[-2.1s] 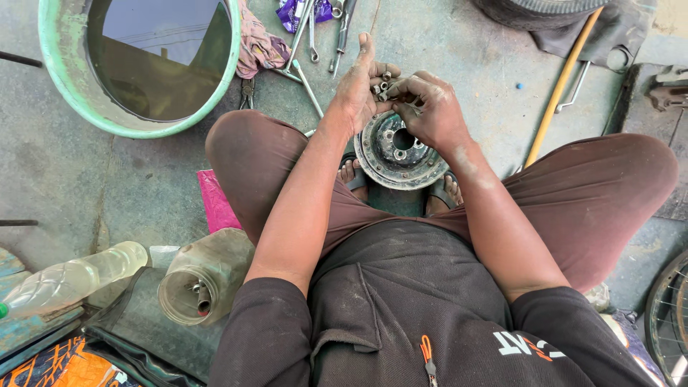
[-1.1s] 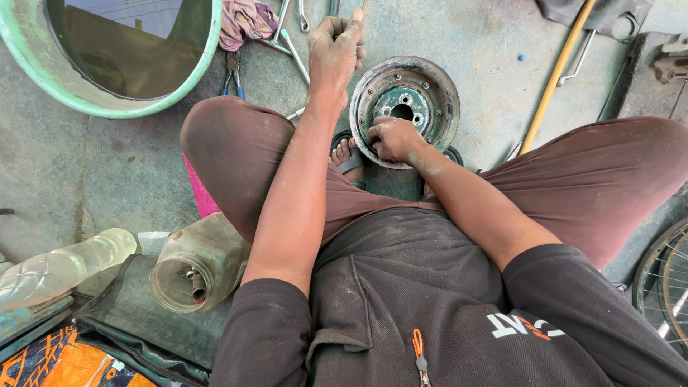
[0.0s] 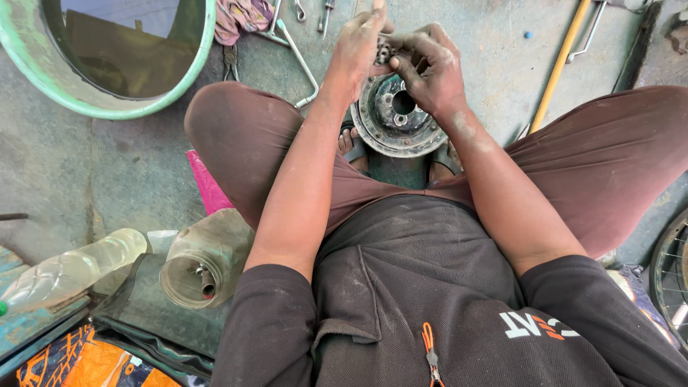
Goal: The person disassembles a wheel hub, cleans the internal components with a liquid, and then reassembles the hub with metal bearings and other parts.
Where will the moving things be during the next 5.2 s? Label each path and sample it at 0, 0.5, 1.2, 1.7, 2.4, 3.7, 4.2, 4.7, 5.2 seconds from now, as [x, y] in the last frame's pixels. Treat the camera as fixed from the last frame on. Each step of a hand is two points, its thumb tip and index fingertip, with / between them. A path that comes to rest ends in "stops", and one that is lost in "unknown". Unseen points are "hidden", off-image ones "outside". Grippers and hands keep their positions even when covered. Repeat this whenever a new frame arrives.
handful of metal nuts: [384, 52] hidden hidden hidden hidden hidden [416, 99] hidden hidden
left hand: [376, 12]/[390, 28] [397, 25]/[385, 37] [403, 33]/[391, 43] [408, 34]/[395, 44] [407, 34]/[396, 40] [424, 80]/[428, 79] [418, 82]/[432, 84] [431, 108]/[434, 99] [435, 108]/[433, 97]
right hand: [395, 62]/[400, 39] [398, 71]/[404, 64] [392, 138]/[380, 132] [387, 145]/[379, 134] [381, 171]/[387, 132] unknown

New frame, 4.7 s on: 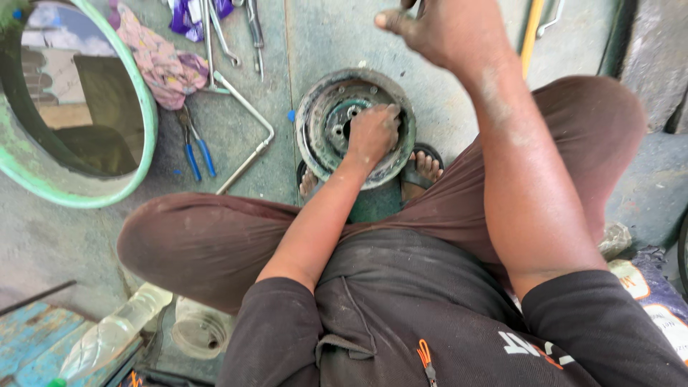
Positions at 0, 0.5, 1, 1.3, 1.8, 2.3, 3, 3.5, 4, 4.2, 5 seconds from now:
left hand: [395, 122]/[397, 112] [397, 125]/[392, 113] [396, 126]/[389, 120] [394, 126]/[390, 117] [387, 122]/[391, 114] [395, 131]/[387, 119] [388, 127]/[390, 108] [390, 117]/[385, 111] outside outside outside
right hand: [381, 24]/[407, 4] [384, 30]/outside [380, 38]/[395, 4] [376, 41]/[392, 7] [378, 45]/[393, 10] [379, 43]/[394, 9] [380, 43]/[396, 11] [376, 42]/[389, 18] outside outside outside

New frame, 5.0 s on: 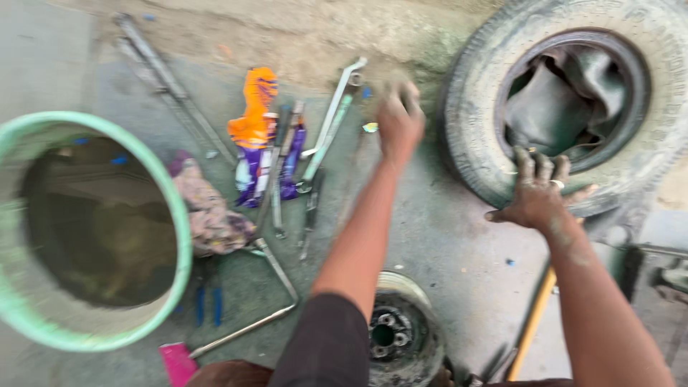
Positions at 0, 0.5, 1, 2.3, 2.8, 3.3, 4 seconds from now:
left hand: [411, 87]/[404, 89] [439, 313]/[432, 301] [397, 320]/[403, 311] [400, 314]/[409, 299] [396, 360]/[394, 332] [395, 345]/[390, 335] [404, 334]/[401, 315]
right hand: [484, 222]/[518, 151] [476, 227]/[504, 175] outside/[448, 340] [434, 354]/[452, 303] outside/[385, 375] [389, 307]/[397, 288] [386, 317]/[397, 294]

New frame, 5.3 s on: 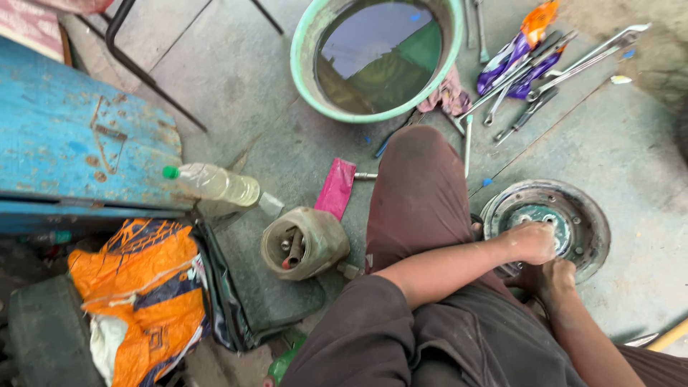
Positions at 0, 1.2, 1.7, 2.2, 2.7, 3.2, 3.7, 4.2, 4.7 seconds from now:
round metal wheel rim: [545, 233] [538, 239] [535, 244] [549, 249] [538, 250] [531, 251] [526, 253] stops
left hand: [554, 248]/[548, 243] [498, 237]/[496, 237] [492, 241]/[489, 243] [491, 197]/[491, 191] [489, 222]/[487, 221] [487, 225]/[484, 224] stops
right hand: [506, 285]/[531, 266] [507, 274]/[528, 263] [511, 268]/[530, 257] [543, 253]/[570, 239] [543, 247]/[571, 231] [537, 252]/[566, 236] [532, 254]/[556, 237] [524, 256]/[549, 240] [524, 258]/[547, 240]

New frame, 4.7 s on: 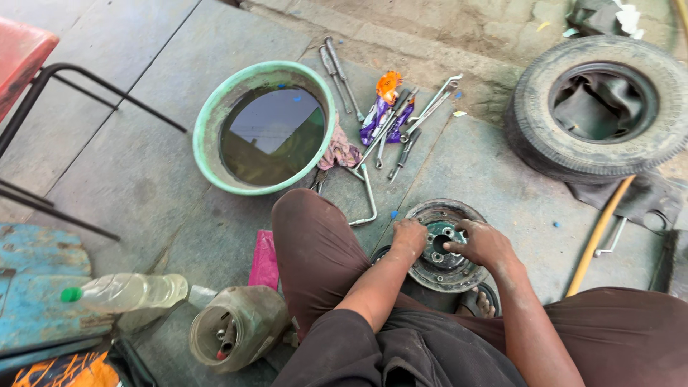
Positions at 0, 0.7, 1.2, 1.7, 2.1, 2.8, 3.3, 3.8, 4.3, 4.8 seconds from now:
round metal wheel rim: [447, 245] [443, 242] [450, 241] [454, 238] [452, 232] [431, 244] stops
left hand: [418, 236]/[416, 232] [413, 234]/[411, 233] [426, 235]/[424, 229] [456, 220]/[458, 212] [454, 214]/[453, 204] [430, 217]/[430, 211] [447, 229]/[443, 224] [451, 230]/[444, 226] [453, 231]/[446, 228] [453, 236]/[443, 229]
right hand: [446, 248]/[460, 227] [446, 245]/[460, 226] [448, 242]/[463, 228] [450, 240]/[459, 227] [461, 217]/[461, 209] [535, 197]/[555, 179] [514, 200]/[533, 177] [510, 201]/[527, 178] stops

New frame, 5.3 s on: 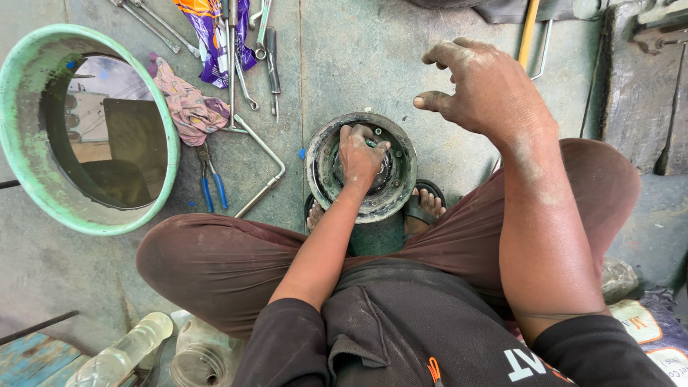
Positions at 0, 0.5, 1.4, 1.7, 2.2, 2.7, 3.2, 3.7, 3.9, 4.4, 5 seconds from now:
round metal wheel rim: [361, 168] [361, 168] [341, 140] [374, 132] stops
left hand: [386, 145]/[371, 137] [389, 145]/[373, 134] [373, 143]/[353, 141] [398, 125]/[394, 131] [365, 157]/[366, 150] [362, 156]/[364, 154] [364, 163]/[362, 154] [366, 160]/[364, 156] [363, 168]/[362, 163] [375, 173]/[361, 165] [393, 158]/[394, 151]
right hand: [416, 107]/[429, 58] [416, 107]/[429, 59] [421, 111]/[436, 62] [416, 118]/[430, 73] [411, 114]/[422, 70] [414, 110]/[426, 65] [408, 114]/[420, 70] [408, 115]/[419, 72] [407, 116]/[418, 74] [405, 118]/[418, 75] [409, 111]/[423, 67]

